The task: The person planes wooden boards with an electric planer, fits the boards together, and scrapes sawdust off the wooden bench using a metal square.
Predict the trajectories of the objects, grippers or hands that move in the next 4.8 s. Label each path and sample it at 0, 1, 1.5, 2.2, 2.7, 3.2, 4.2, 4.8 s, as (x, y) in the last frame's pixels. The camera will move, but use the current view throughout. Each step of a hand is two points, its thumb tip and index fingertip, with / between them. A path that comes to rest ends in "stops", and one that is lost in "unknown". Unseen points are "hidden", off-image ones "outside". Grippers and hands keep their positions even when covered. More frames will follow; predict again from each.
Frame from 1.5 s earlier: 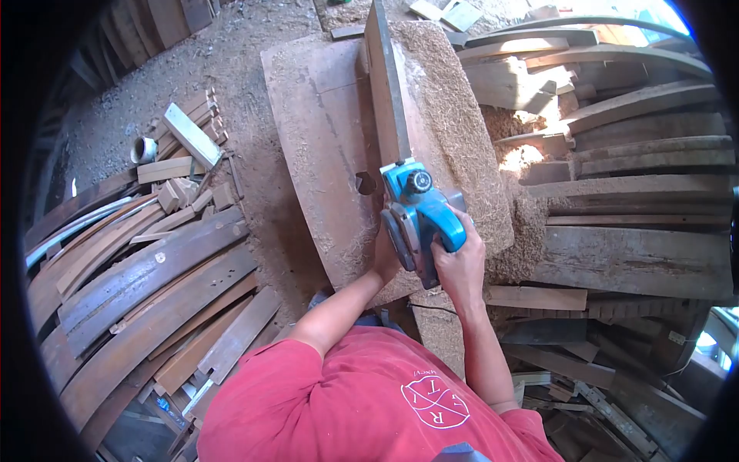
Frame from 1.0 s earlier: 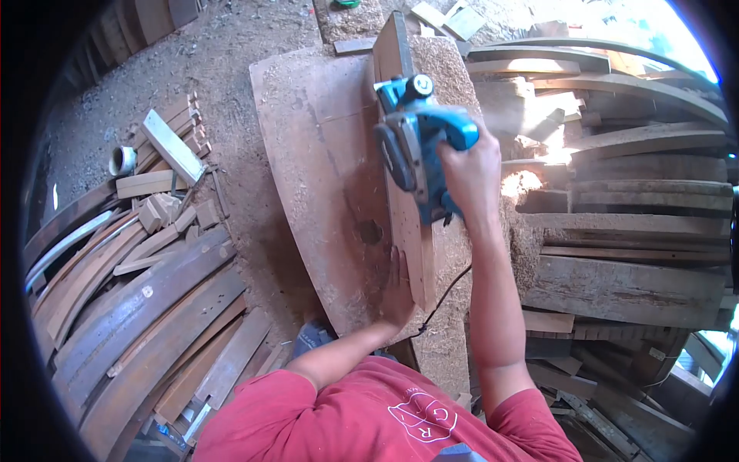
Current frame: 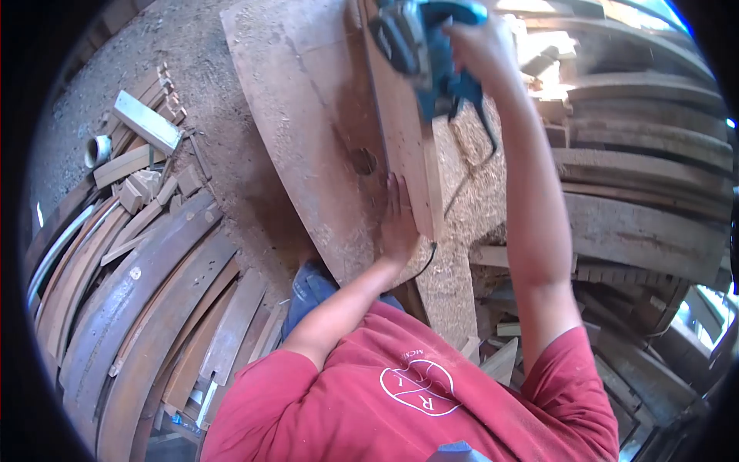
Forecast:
blue electric planer: (425, 46) (426, 99) outside (443, 162) (444, 177) outside (483, 313) (468, 298)
pale plank with a dark stained end: (404, 127) (392, 73) (405, 96) (394, 81) (397, 77) (406, 100) (448, 127) (532, 228)
left hand: (412, 208)/(399, 179) (412, 210)/(398, 180) (411, 211)/(402, 182) (409, 214)/(398, 181) (416, 216)/(401, 183) (410, 212)/(401, 182) (441, 238)/(414, 202) (537, 260)/(502, 234)
right hand: (447, 32)/(454, 42) (455, 99)/(459, 85) outside (472, 181)/(476, 175) (470, 199)/(478, 180) outside (493, 325)/(496, 322) (474, 321)/(481, 313)

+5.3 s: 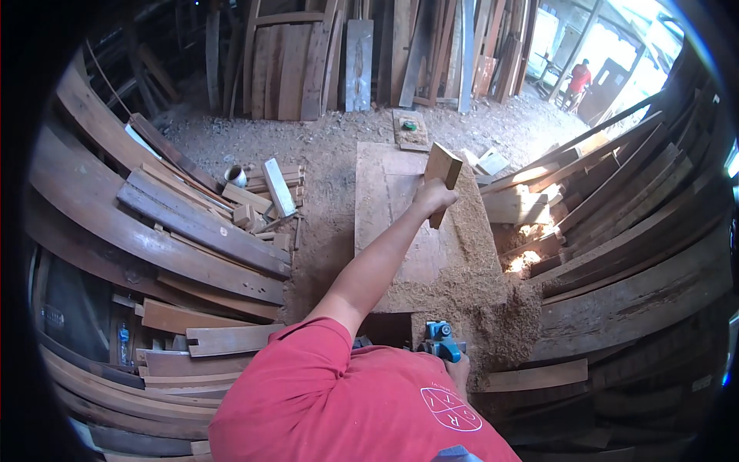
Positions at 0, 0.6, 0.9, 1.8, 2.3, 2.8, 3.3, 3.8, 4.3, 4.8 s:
blue electric planer: (440, 344) (441, 344) (442, 345) (450, 370) stops
pale plank with a dark stained end: (441, 176) (443, 180) (433, 191) (475, 350) (452, 452) outside outside outside outside outside
left hand: (452, 196)/(442, 196) (455, 199)/(442, 200) (444, 209)/(438, 213) (427, 233)/(439, 241) (496, 330)/(492, 358) (468, 348)/(465, 358) (474, 391)/(471, 390) (464, 411)/(465, 406) stops
right hand: (441, 358)/(448, 353) (443, 359)/(448, 354) (444, 356)/(456, 352) (494, 419)/(493, 400) outside outside (425, 458)/(411, 450) outside outside unknown

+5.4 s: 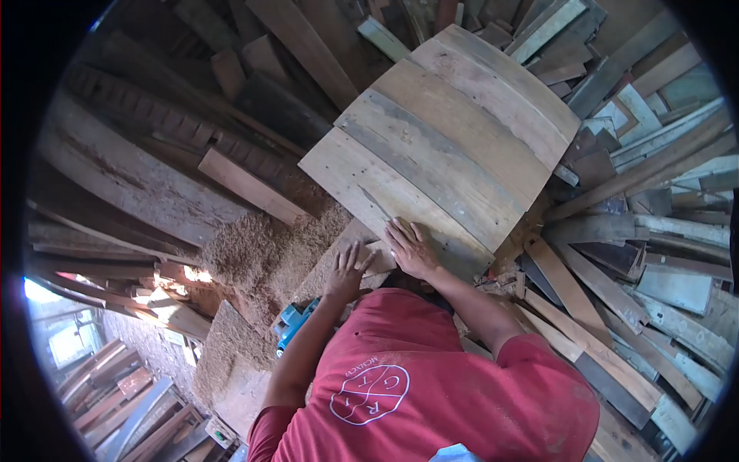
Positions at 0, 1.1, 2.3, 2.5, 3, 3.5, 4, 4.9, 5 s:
pale plank with a dark stained end: (393, 203) (387, 202) (383, 208) (382, 206) (381, 203) (374, 200) (390, 211) (369, 246) (366, 244)
small wooden block: (374, 258) (303, 278) (317, 306) (318, 302) (286, 291) (251, 283) (250, 267) stops
left hand: (367, 280)/(376, 251) (305, 304)/(292, 270) (316, 340)/(297, 310) (315, 336)/(297, 304) (290, 321)/(269, 293) (249, 307)/(235, 287) (323, 257)/(314, 238) (386, 247)/(362, 229) (386, 248)/(353, 231)
right hand: (393, 252)/(387, 230) (391, 249)/(382, 231) (400, 213)/(414, 188) (402, 211)/(417, 186) (407, 203)/(415, 183) (409, 203)/(418, 180) (478, 245)/(474, 257) (470, 239)/(476, 218) (474, 228)/(474, 205)

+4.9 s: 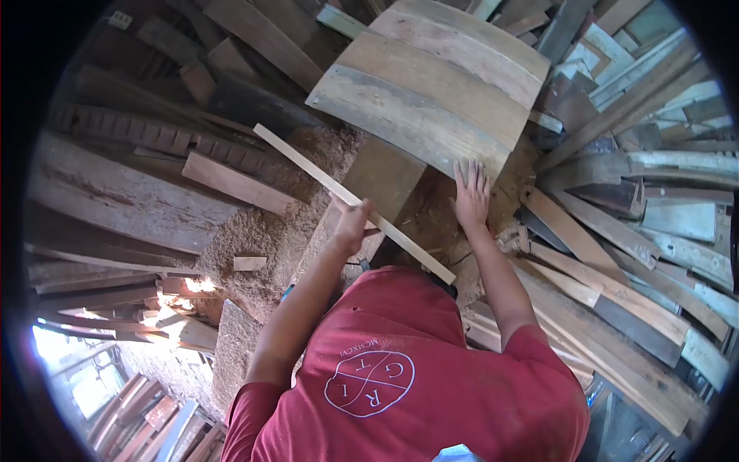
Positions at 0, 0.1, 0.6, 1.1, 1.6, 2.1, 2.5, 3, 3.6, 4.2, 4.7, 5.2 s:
pale plank with a dark stained end: (356, 206) (353, 205) (353, 204) (353, 204) (352, 205) (351, 204) (348, 185) (366, 168) (371, 169) (375, 190) (377, 168) (382, 165)
grey weathered plank: (410, 119) (410, 118) (396, 105) (400, 92) (392, 103) (400, 123) stops
left hand: (372, 203)/(346, 191) (372, 204)/(338, 196) (372, 204)/(348, 201) (370, 203)/(367, 201) (372, 203)/(332, 197) (359, 204)/(337, 195) (340, 204)/(347, 200) (346, 221)/(349, 218) (341, 226)/(343, 222) (360, 228)/(353, 219) (365, 205)/(360, 188) (379, 182)/(366, 152)
right hand: (459, 185)/(460, 163) (461, 175)/(456, 151) (478, 163)/(466, 132) (486, 141)/(476, 123) (481, 156)/(467, 131) (458, 182)/(456, 151) (396, 229)/(406, 198) (390, 214)/(391, 172) (398, 228)/(379, 198) (416, 240)/(390, 219) (404, 186)/(405, 158) (407, 158)/(399, 144)

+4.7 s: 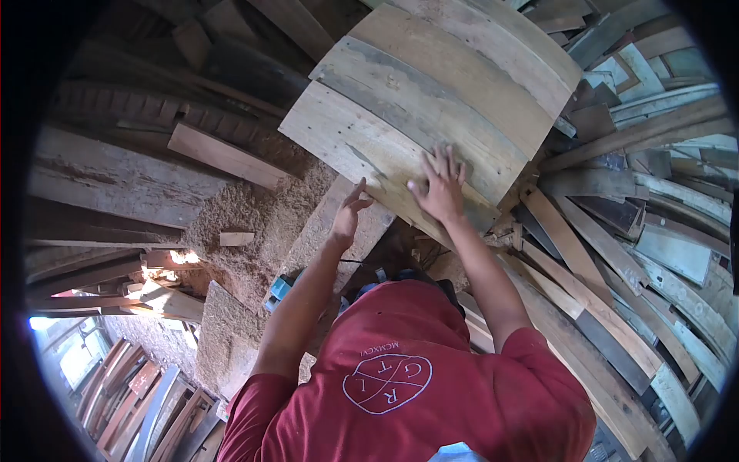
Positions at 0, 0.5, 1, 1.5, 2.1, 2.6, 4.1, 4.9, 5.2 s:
blue electric planer: (281, 293) (281, 293) (281, 293) (281, 293) (281, 293) (281, 293) (281, 293) (296, 307) (304, 276)
pale plank with a dark stained end: (385, 162) (390, 159) (396, 160) (375, 161) (380, 161) (381, 160) outside (254, 405) (256, 398)
left hand: (368, 202)/(363, 180) (384, 177)/(375, 143) (397, 156)/(391, 123) (313, 82)/(315, 84) (314, 75)/(318, 84) (312, 75)/(316, 85) (274, 454)/(267, 445) (261, 422)/(259, 417) (263, 413)/(270, 415)
right hand: (412, 186)/(418, 155) (419, 154)/(411, 137) (443, 155)/(454, 139) (485, 205)/(486, 210) (489, 200)/(487, 205) (489, 199)/(486, 206) outside (273, 367)/(251, 351) (292, 318)/(280, 308)

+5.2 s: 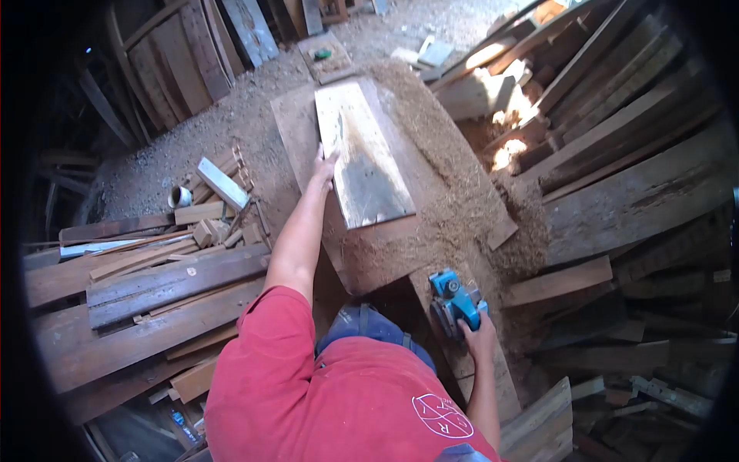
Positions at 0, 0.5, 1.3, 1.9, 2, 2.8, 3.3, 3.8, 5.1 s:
blue electric planer: (455, 305) (443, 279) (397, 156) (383, 105) (379, 115) (402, 166) (369, 86) (412, 187) hidden
pale plank with a dark stained end: (361, 150) (365, 159) (357, 142) (361, 150) (362, 154) (358, 141) (356, 136) (363, 153) hidden
right hand: (462, 321)/(476, 314) (440, 274)/(448, 275) (388, 129)/(392, 120) (366, 78)/(371, 79) (365, 89)/(367, 91) (392, 140)/(395, 130) (358, 57)/(362, 56) (403, 162)/(406, 156) unknown

